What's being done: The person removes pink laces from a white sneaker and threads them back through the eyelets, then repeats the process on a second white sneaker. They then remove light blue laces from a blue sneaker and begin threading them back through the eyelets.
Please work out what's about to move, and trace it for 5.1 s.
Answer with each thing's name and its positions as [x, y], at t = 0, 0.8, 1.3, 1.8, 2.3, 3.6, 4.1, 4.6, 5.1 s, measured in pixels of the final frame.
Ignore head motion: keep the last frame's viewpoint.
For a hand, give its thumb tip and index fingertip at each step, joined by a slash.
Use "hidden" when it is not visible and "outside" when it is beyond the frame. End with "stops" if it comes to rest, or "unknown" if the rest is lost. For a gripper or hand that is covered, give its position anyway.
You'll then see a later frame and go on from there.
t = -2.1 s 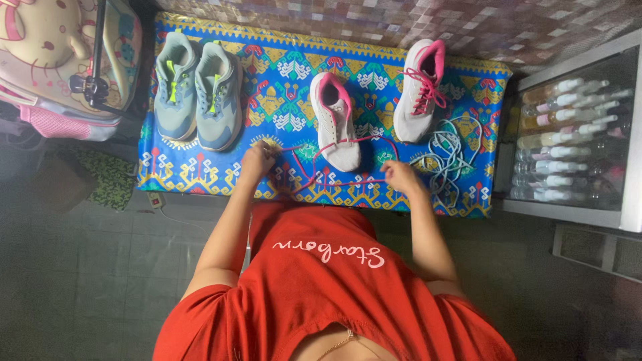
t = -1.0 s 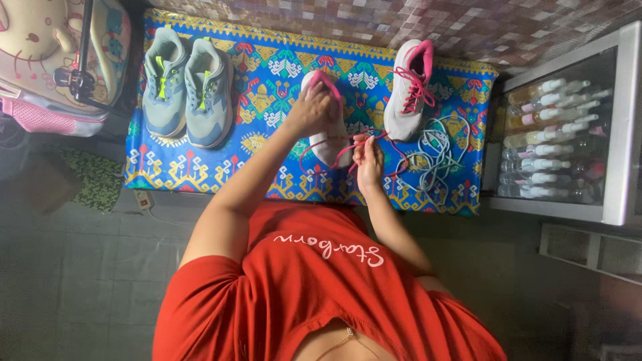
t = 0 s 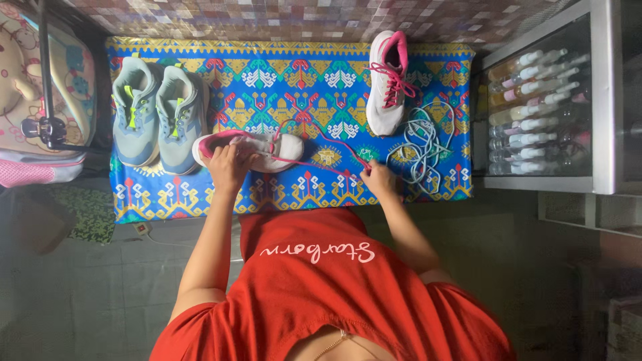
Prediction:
white sneaker with pink collar: [251, 151] [226, 148] [204, 154] [205, 152] [230, 148] [285, 108] [283, 110] [291, 110] [292, 114]
pink shoelace: [321, 160] [331, 156] [305, 170] [318, 149] [348, 146] [354, 148] [354, 142] [349, 122] [376, 152]
left hand: [262, 152]/[245, 141] [236, 150]/[219, 142] [221, 150]/[195, 145] [222, 151]/[202, 146] [242, 147]/[226, 142] [308, 110]/[297, 95] [305, 113]/[293, 81] [310, 145]/[308, 126] [308, 150]/[307, 134]
right hand: [362, 167]/[371, 162] [458, 140]/[453, 139] [386, 158]/[392, 173] [441, 141]/[434, 139] [482, 114]/[478, 112] [314, 135]/[320, 124] [320, 138]/[327, 133] [427, 90]/[418, 100] [574, 150]/[557, 142]

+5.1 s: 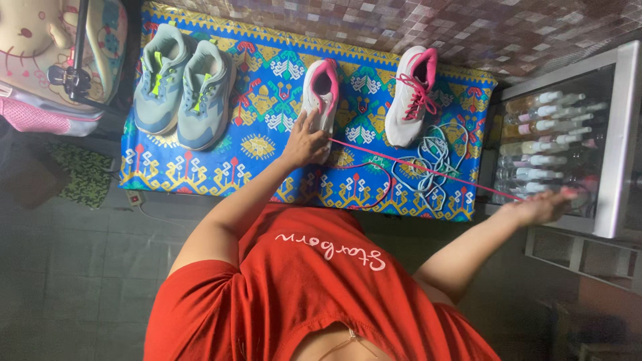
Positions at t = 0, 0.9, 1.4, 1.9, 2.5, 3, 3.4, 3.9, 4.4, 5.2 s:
pink shoelace: [393, 160] [335, 138] [341, 140] [311, 127] [240, 134] [305, 128] [289, 123] [291, 120] [291, 119] [292, 132]
left hand: [329, 148]/[331, 132] [319, 120]/[316, 119] [316, 127]/[318, 125] [244, 107]/[254, 114] outside [309, 114]/[314, 100] [333, 126]/[338, 118] [332, 132]/[338, 119] [336, 133]/[339, 119] [339, 124]/[335, 122]
right hand: [590, 189]/[574, 179] [321, 127]/[321, 125] [322, 124]/[320, 123] [326, 120]/[327, 119] [328, 120]/[328, 118] [328, 113]/[339, 123] [335, 114]/[342, 122] [336, 115]/[341, 124] [336, 115]/[343, 125] [336, 128]/[334, 128]

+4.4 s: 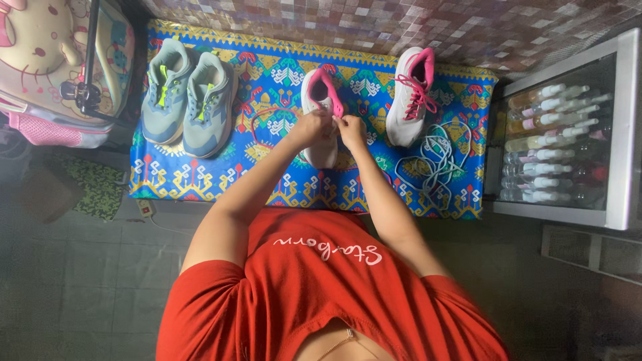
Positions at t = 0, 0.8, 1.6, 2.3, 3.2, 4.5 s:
pink shoelace: [289, 122] [290, 136] [363, 133] [345, 126] [321, 124] [306, 127]
left hand: [333, 135]/[335, 121] [336, 125]/[332, 124] [334, 109]/[328, 111] [329, 108]/[320, 98] [318, 114]/[317, 106] [306, 109]/[312, 100]
right hand: [333, 117]/[341, 127] [334, 130]/[332, 131] [463, 134]/[454, 131] [404, 99]/[405, 92] [318, 116]/[319, 112] [324, 107]/[331, 112]

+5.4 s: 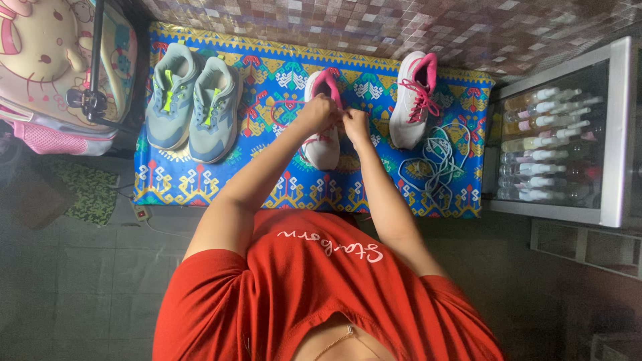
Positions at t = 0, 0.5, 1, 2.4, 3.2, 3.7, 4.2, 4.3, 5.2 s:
pink shoelace: [322, 132] [330, 129] [358, 123] [328, 125] [310, 111] [329, 131] [322, 139] stops
left hand: [344, 118]/[341, 115] [340, 98]/[338, 99] [331, 102]/[335, 101] [318, 106]/[315, 102] [194, 108]/[206, 113] [282, 135]/[277, 127] [306, 135]/[309, 141] [305, 135]/[308, 140] [314, 117]/[316, 115]
right hand: [341, 110]/[338, 115] [362, 112]/[358, 113] [503, 144]/[494, 149] [330, 92]/[325, 101] [325, 105]/[328, 106] [361, 161]/[365, 175] [411, 155]/[409, 157] [438, 154]/[433, 155] [328, 125]/[335, 128]

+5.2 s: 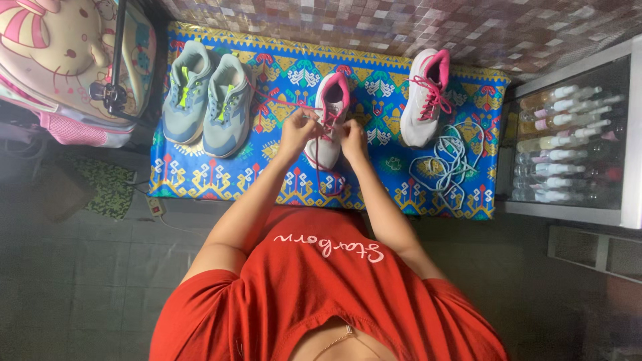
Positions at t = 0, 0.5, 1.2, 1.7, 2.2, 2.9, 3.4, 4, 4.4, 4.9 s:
pink shoelace: [322, 135] [327, 129] [327, 129] [332, 132] [359, 143] [359, 144] [340, 128] [333, 130] [330, 127] [329, 126]
left hand: [316, 117]/[318, 116] [331, 137]/[336, 133] [338, 135]/[331, 130] [335, 127]/[338, 105] [334, 133]/[340, 111] [336, 152]/[324, 112] [335, 124]/[322, 116] [336, 126]/[330, 125] stops
right hand: [331, 126]/[338, 129] [331, 136]/[335, 137] [334, 136]/[337, 138] [344, 139]/[344, 138] [539, 178]/[525, 177] [614, 173]/[630, 162] [370, 130]/[371, 122] [338, 131]/[336, 129] [333, 129]/[333, 125] [334, 131]/[330, 127]

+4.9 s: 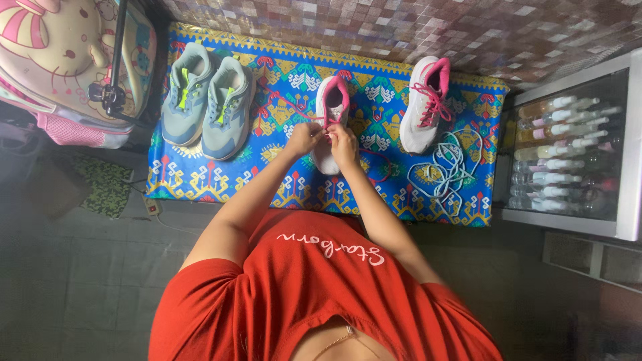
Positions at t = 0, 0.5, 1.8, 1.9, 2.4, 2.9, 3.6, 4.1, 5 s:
pink shoelace: [328, 130] [330, 131] [321, 133] [328, 133] [335, 129] [338, 129] [359, 136] [338, 130] [335, 132]
left hand: [331, 129]/[328, 128] [332, 130]/[332, 126] [269, 110]/[267, 95] [323, 124]/[324, 116] [344, 131]/[343, 125] [341, 127]/[342, 116] [337, 114]/[340, 108] [336, 110]/[323, 106] [333, 111]/[330, 112]
right hand: [333, 135]/[329, 131] [330, 133]/[334, 130] [337, 128]/[349, 127] [340, 127]/[349, 127] [342, 127]/[347, 129] [346, 129]/[346, 129] [548, 188]/[542, 182] [340, 124]/[340, 120] [341, 122]/[340, 124]

